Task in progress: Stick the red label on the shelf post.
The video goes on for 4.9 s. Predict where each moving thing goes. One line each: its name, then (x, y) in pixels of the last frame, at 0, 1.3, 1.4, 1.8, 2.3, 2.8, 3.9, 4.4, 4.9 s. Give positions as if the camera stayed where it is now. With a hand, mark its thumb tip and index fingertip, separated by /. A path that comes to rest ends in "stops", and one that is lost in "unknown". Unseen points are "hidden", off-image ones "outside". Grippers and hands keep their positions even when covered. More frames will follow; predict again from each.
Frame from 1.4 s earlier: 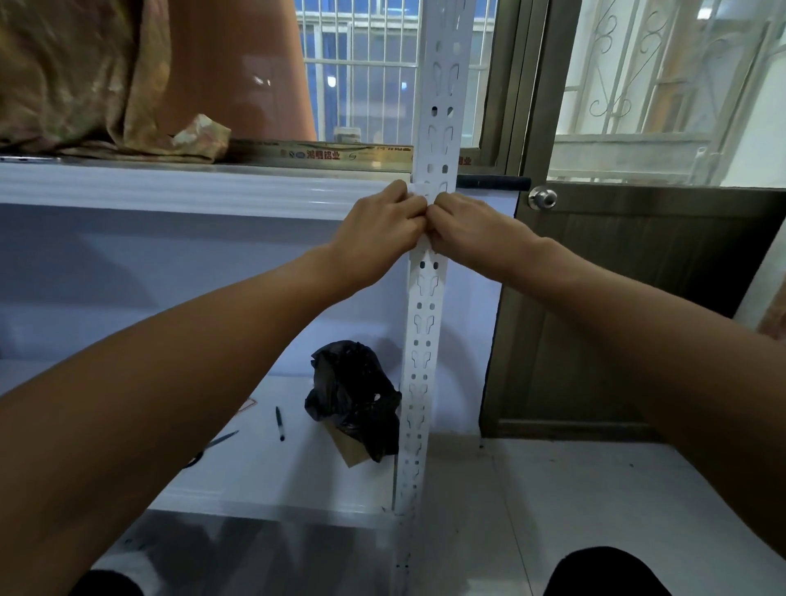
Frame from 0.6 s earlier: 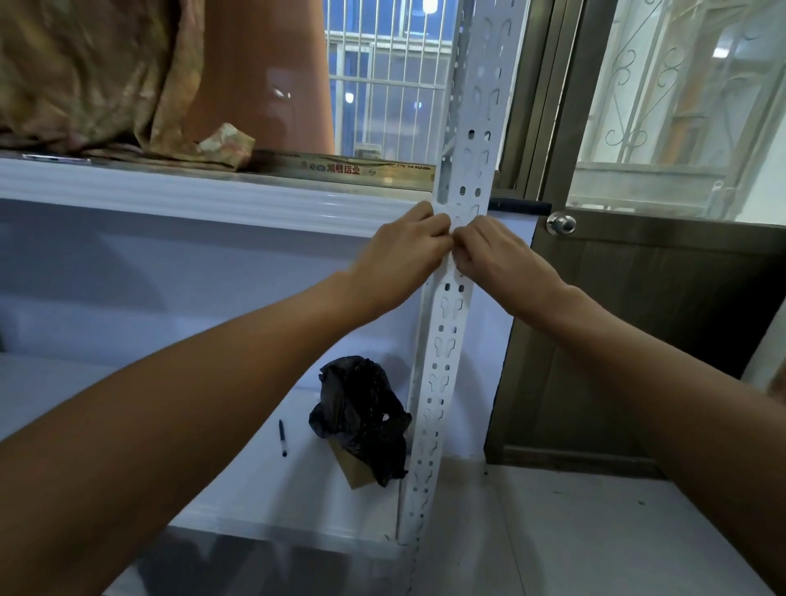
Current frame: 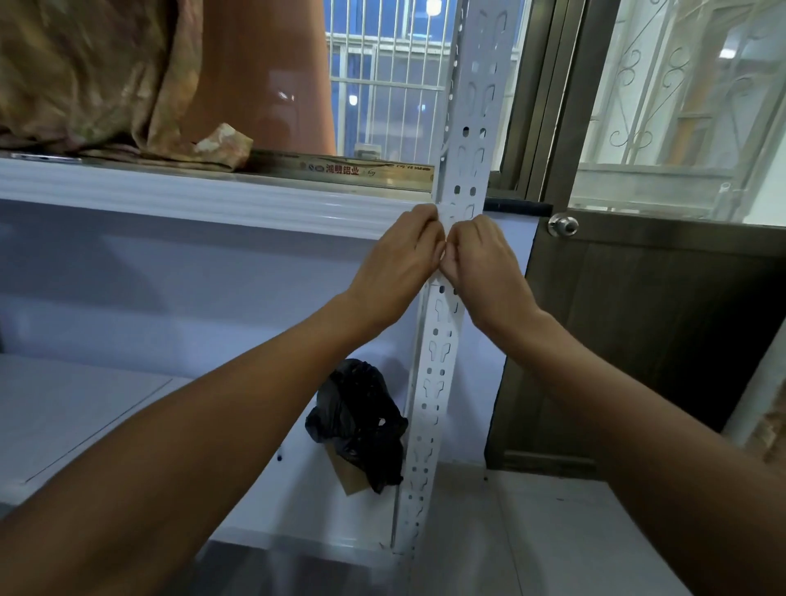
left hand: (449, 237)/(441, 228) (439, 246)/(440, 236) (442, 248)/(447, 242) (435, 242)/(437, 247) (451, 259)/(443, 274) (428, 277)/(440, 280) (451, 302)/(428, 305) (434, 288)/(440, 291) (437, 296)/(436, 300)
right hand: (449, 243)/(455, 250) (454, 272)/(467, 277) (456, 267)/(460, 270) (458, 264)/(455, 266) (460, 243)/(457, 235) (463, 258)/(466, 259) (465, 340)/(474, 326) (461, 318)/(476, 324) (462, 316)/(479, 316)

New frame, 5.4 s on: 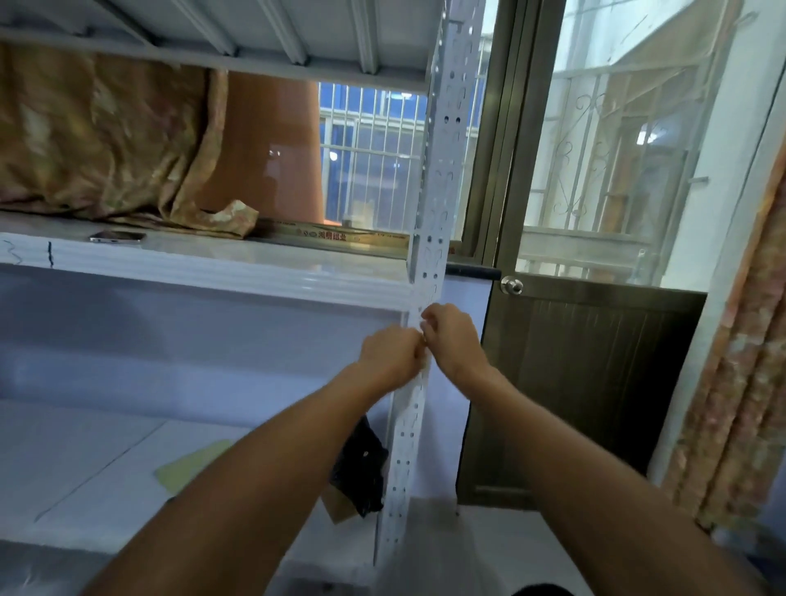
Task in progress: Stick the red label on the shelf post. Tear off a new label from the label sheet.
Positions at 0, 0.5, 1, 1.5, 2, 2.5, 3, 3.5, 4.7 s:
left hand: (414, 354)/(416, 361) (404, 319)/(400, 328) (393, 335)/(392, 341) (353, 365)/(345, 371) (320, 378)/(313, 384) (343, 364)/(338, 369) (357, 364)/(356, 357) (272, 455)/(271, 440) (184, 467)/(179, 460)
right hand: (431, 320)/(427, 322) (428, 326)/(430, 325) (441, 331)/(442, 329) (426, 318)/(443, 337) (449, 326)/(441, 320) (430, 349)/(437, 340) (414, 346)/(423, 343) (337, 436)/(341, 425) (217, 459)/(222, 449)

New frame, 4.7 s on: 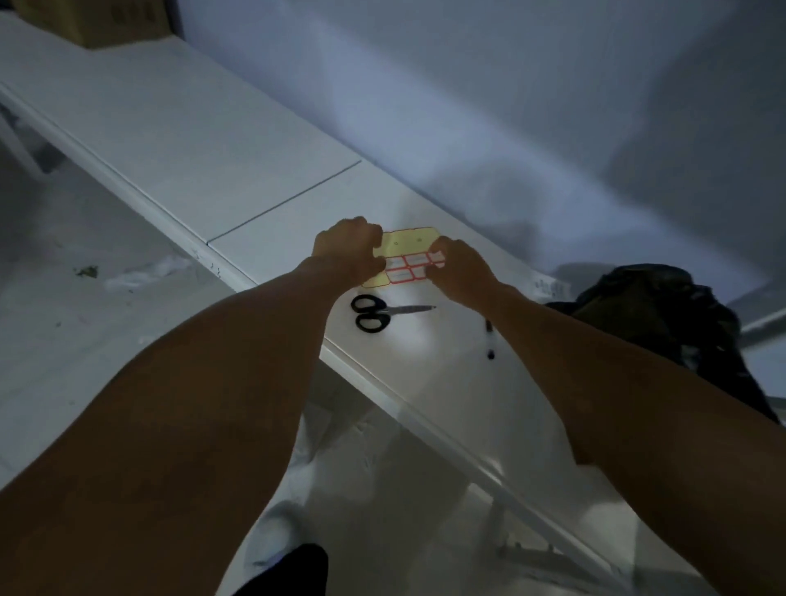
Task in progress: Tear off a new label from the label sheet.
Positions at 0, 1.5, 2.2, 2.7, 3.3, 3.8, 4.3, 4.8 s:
yellow label sheet with red-bordered labels: (403, 256) hidden hidden hidden hidden hidden hidden outside

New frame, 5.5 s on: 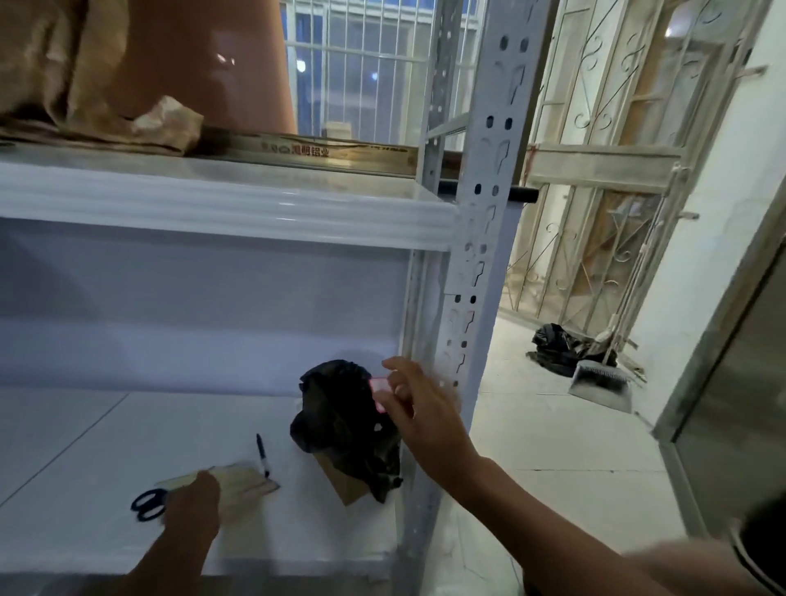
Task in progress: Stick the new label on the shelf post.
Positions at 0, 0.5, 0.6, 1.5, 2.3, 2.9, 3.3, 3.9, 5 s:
yellow label sheet with red-bordered labels: (221, 488) (181, 522) stops
small white label with red border: (381, 392) hidden hidden hidden (460, 329) (474, 268) (480, 259) (493, 261) (478, 250)
left hand: (209, 475)/(202, 489) (315, 391)/(317, 398) (318, 418)/(317, 427) (353, 523)/(355, 518) (443, 329)/(438, 321) (446, 263)/(447, 261) (459, 258)/(458, 260) (481, 264)/(464, 243) (458, 252)/(456, 248)
right hand: (380, 385)/(377, 369) (361, 402)/(361, 404) (359, 435)/(359, 438) (376, 514)/(370, 515) (477, 347)/(465, 326) (497, 275)/(500, 257) (499, 250)/(500, 252) (518, 255)/(508, 249) (495, 269)/(492, 270)

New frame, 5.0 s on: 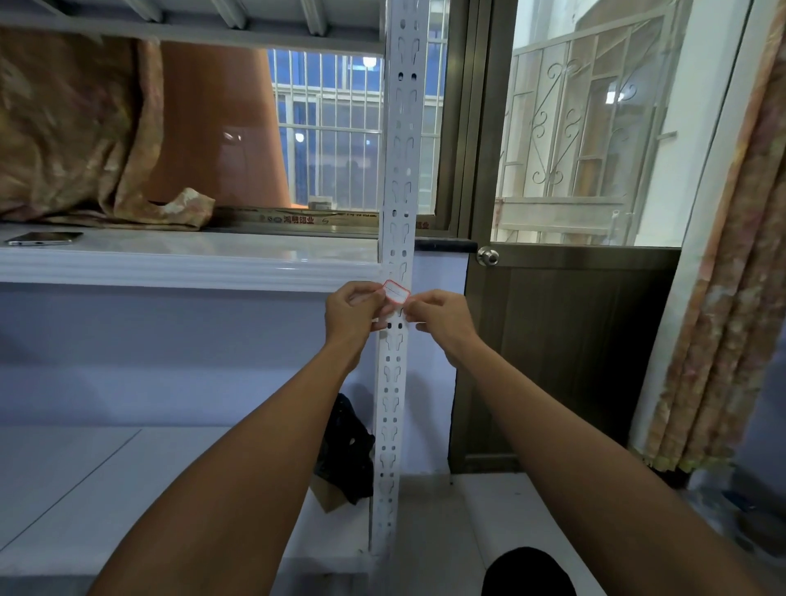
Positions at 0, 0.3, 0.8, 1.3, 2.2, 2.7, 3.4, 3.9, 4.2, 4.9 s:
left hand: (381, 294)/(381, 292) (382, 300)/(380, 298) (381, 299)/(382, 301) (382, 294)/(381, 298) (383, 292)/(382, 298) (382, 293)/(379, 299) (388, 291)/(386, 301) (383, 282)/(392, 296) (391, 293)/(393, 302) (390, 285)/(395, 303)
right hand: (408, 305)/(407, 305) (405, 302)/(408, 303) (411, 294)/(407, 299) (409, 288)/(408, 298) (408, 286)/(411, 299) (407, 286)/(409, 299) (396, 284)/(409, 287) (394, 291)/(405, 288) (390, 293)/(405, 292) (402, 285)/(403, 294)

